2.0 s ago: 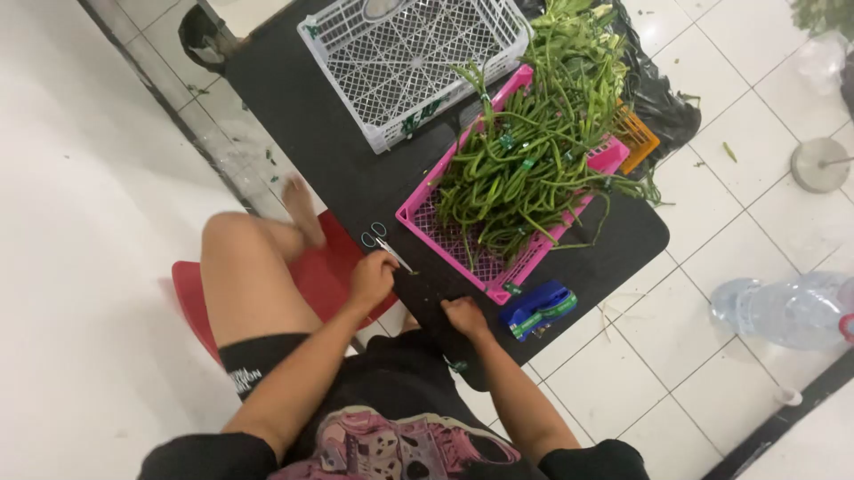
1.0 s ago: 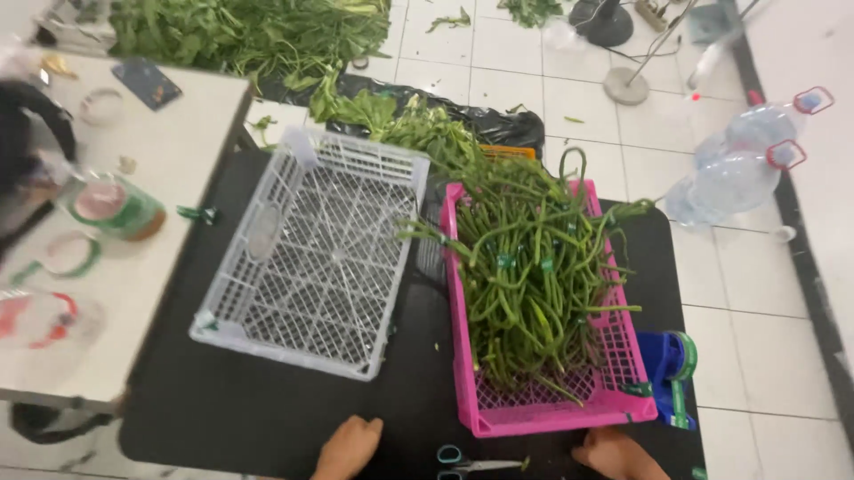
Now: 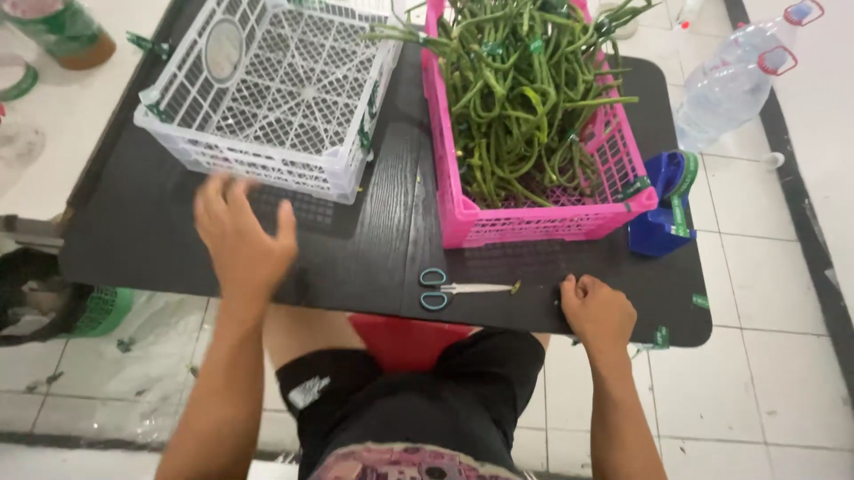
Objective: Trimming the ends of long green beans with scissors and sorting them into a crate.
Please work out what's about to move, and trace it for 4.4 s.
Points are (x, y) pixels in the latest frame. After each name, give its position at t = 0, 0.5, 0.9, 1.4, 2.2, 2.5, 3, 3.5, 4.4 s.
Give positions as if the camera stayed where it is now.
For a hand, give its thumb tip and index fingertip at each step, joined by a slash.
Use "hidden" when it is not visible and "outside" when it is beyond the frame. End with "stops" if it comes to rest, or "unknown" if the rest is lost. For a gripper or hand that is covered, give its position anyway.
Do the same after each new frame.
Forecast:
scissors with black and teal handles: (456, 288) (456, 288) (460, 297) (474, 264) (475, 256) (480, 253) (500, 276) (520, 284) (496, 276)
white plastic crate: (276, 87) (274, 90) (280, 129) (290, 148) stops
small bundle of long beans: (414, 36) (414, 36) (414, 36) (414, 36) (431, 43) (395, 5) outside (352, 236) (419, 120)
left hand: (286, 203)/(251, 183) (298, 182)/(288, 155) (333, 227)/(321, 212) (411, 106)/(395, 99) (436, 54)/(425, 67) (392, 24)/(386, 28) outside (343, 319)/(333, 249) (414, 146)/(409, 151)
right hand: (567, 280)/(582, 309) (466, 299)/(476, 268) (417, 311)/(426, 278) (436, 283)/(436, 270) (438, 265)/(444, 255) (454, 268)/(447, 255) (470, 290)/(478, 291) (510, 318)/(534, 282) (511, 291)/(501, 271)

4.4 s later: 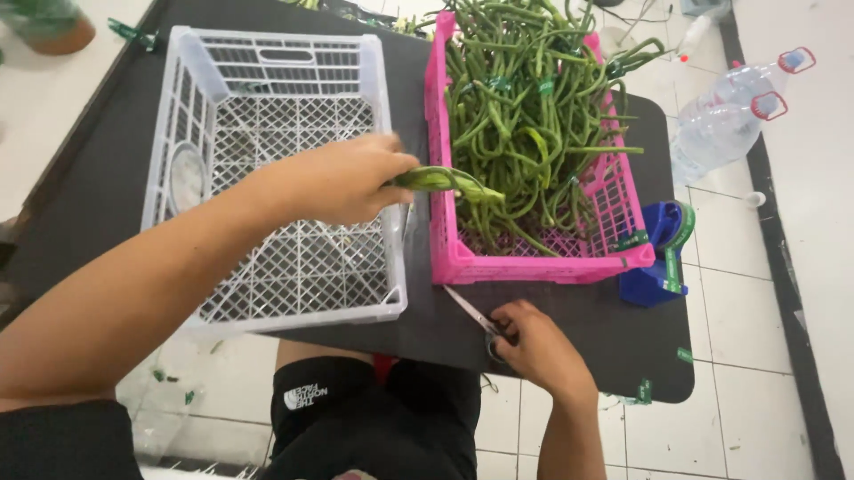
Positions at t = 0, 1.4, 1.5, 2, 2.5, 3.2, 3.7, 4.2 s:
scissors with black and teal handles: (486, 324) (493, 323) (493, 323) (493, 323) (493, 339) (497, 333) (513, 238) (519, 227)
small bundle of long beans: (420, 179) (457, 80) (457, 87) (464, 72) (437, 144) (435, 154) (445, 156) (441, 165)
strip of green tape: hidden hidden hidden hidden (429, 144) (427, 154) (441, 157) (436, 166)
left hand: (412, 199)/(406, 200) (456, 96)/(461, 82) (477, 92)/(461, 82) (418, 107)/(439, 81) (422, 154)/(448, 123) (397, 152)/(419, 144) (416, 158)/(435, 134) (418, 150)/(416, 158)
right hand: (501, 343)/(492, 321) (573, 88)/(594, 82) (572, 87)/(592, 82) (532, 279)/(522, 257) (513, 351)/(504, 316) (512, 367)/(507, 343) (538, 283)/(514, 243) (521, 274)/(543, 235)

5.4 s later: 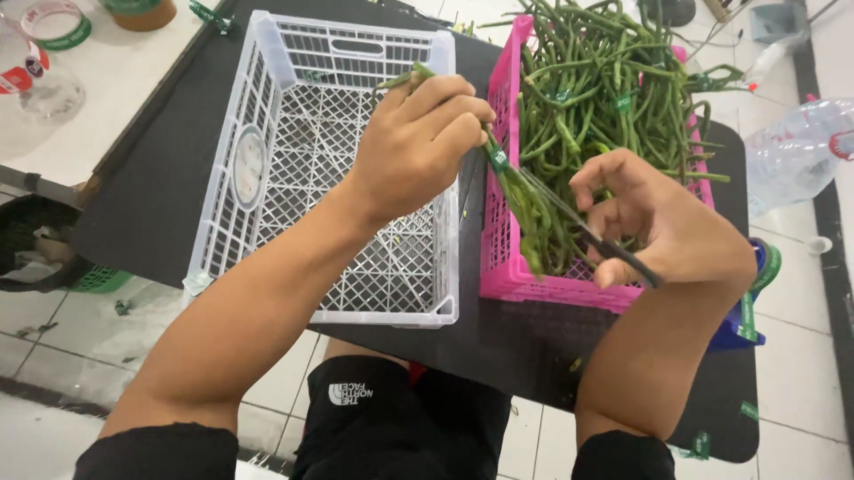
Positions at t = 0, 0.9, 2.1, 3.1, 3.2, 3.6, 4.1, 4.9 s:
scissors with black and teal handles: (584, 229) (581, 224) (613, 146) (591, 137) (577, 143) (471, 187) (468, 186) (673, 156)
small bundle of long beans: (496, 157) (478, 152) (494, 150) (475, 110) (415, 67) (372, 125) (389, 158) (418, 172)
strip of green tape: (496, 157) (499, 149) (501, 157) (520, 180) (522, 194) hidden hidden (459, 213)
left hand: (491, 116)/(469, 141) (484, 115)/(469, 140) (495, 127)/(461, 155) (453, 101)/(451, 96) (428, 74)/(419, 78) (389, 154)/(367, 143) (394, 177)/(388, 188) (445, 174)/(440, 161)
right hand: (599, 277)/(578, 195) (593, 272)/(577, 161) (591, 168)/(605, 116) (533, 166)/(548, 165) (534, 180)/(559, 177) (463, 217)/(476, 208) (446, 230)/(462, 219) (628, 173)/(643, 174)

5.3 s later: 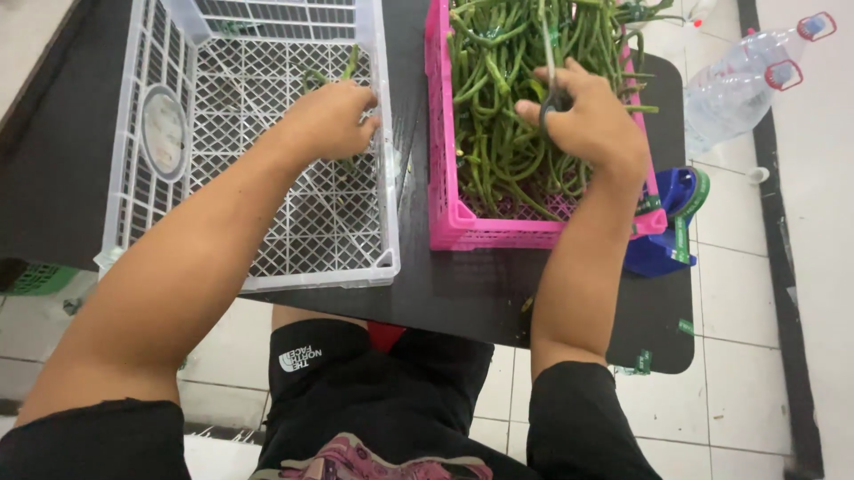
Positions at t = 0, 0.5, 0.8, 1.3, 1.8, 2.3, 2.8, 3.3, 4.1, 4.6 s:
scissors with black and teal handles: (551, 77) (610, 53) (614, 54) (431, 101) (437, 112) (430, 141) (422, 128) (425, 129) (440, 98) (484, 78)
folded bundle of long beans: (558, 40) outside outside (403, 45) (380, 24) (378, 27) (381, 28) (389, 42) (364, 28) (405, 81)
strip of green tape: (560, 17) outside outside (400, 41) (376, 19) (377, 23) (383, 27) (393, 41) (374, 29) (414, 82)
left hand: (379, 121)/(373, 113) (381, 91)/(380, 71) (416, 84)/(412, 6) (389, 56)/outside (382, 48)/outside (381, 46)/outside (390, 56)/(401, 20) (394, 65)/(411, 36) (372, 50)/(390, 20) (405, 92)/(435, 49)
right hand: (518, 108)/(534, 74) (562, 48)/(581, 39) (561, 40)/outside (400, 146)/(388, 81) (406, 143)/(438, 148) (407, 168)/(436, 179) (407, 162)/(427, 177) (403, 177)/(412, 169) (426, 145)/(414, 162) (431, 83)/(431, 84)

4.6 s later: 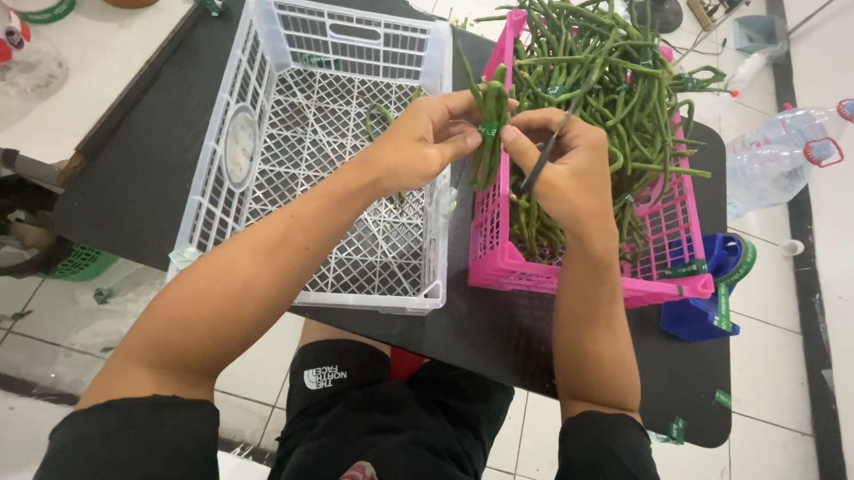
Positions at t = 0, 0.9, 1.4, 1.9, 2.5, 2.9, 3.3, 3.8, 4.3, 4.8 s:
scissors with black and teal handles: (558, 133) (552, 121) (475, 161) (475, 165) (549, 152) (569, 129) (608, 120) (515, 165) (544, 177) (481, 158)
folded bundle of long beans: (490, 129) (415, 114) (355, 125) (378, 136) (397, 162) stops
large looped bundle of long beans: (555, 91) (555, 91) (555, 91) (555, 91) (555, 91) (558, 91) (551, 62) (431, 83) (436, 87) (448, 120)
strip of green tape: (490, 129) (491, 129) (460, 192) (451, 214) hidden hidden hidden hidden hidden hidden
left hand: (481, 137)/(515, 103) (480, 143)/(493, 116) (405, 125)/(398, 121) (416, 131)/(389, 105) (434, 148)/(394, 82) (444, 133)/(434, 93) (486, 121)/(480, 133) (461, 75)/(484, 107) (467, 83)/(482, 124) (499, 161)/(462, 146)
right hand: (507, 132)/(505, 132) (509, 137)/(510, 148) (484, 204)/(484, 179) (456, 199)/(455, 171) (554, 187)/(552, 153) (544, 159)/(562, 165) (555, 149)/(561, 96) (468, 205)/(485, 193) (492, 229)/(528, 206) (462, 226)/(507, 173)

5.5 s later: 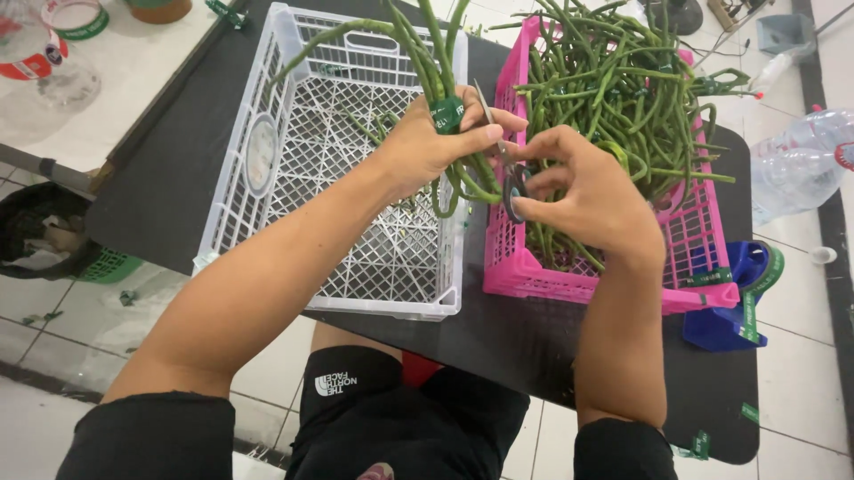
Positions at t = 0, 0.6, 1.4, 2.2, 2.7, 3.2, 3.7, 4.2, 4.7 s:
scissors with black and teal handles: (502, 149) (512, 148) (511, 166) (525, 161) (524, 159) (528, 155) (521, 164) (520, 155) (505, 133)
large looped bundle of long beans: (447, 113) (446, 108) (448, 75) (455, 71) (456, 72) (464, 80) (456, 73) (464, 84) (466, 89)
left hand: (504, 132)/(463, 135) (503, 106)/(488, 132) (429, 48)/(458, 28) (434, 45)/(456, 28) (435, 48)/(459, 25) (444, 58)/(468, 38) (432, 49)/(459, 29) (447, 61)/(472, 45) (453, 68)/(475, 52)
right hand: (515, 201)/(525, 161) (525, 189)/(519, 158) (511, 188)/(510, 178) (522, 194)/(543, 138) (522, 192)/(535, 119) (520, 189)/(538, 113) (516, 199)/(531, 115) (514, 192)/(544, 107) (495, 191)/(538, 104)

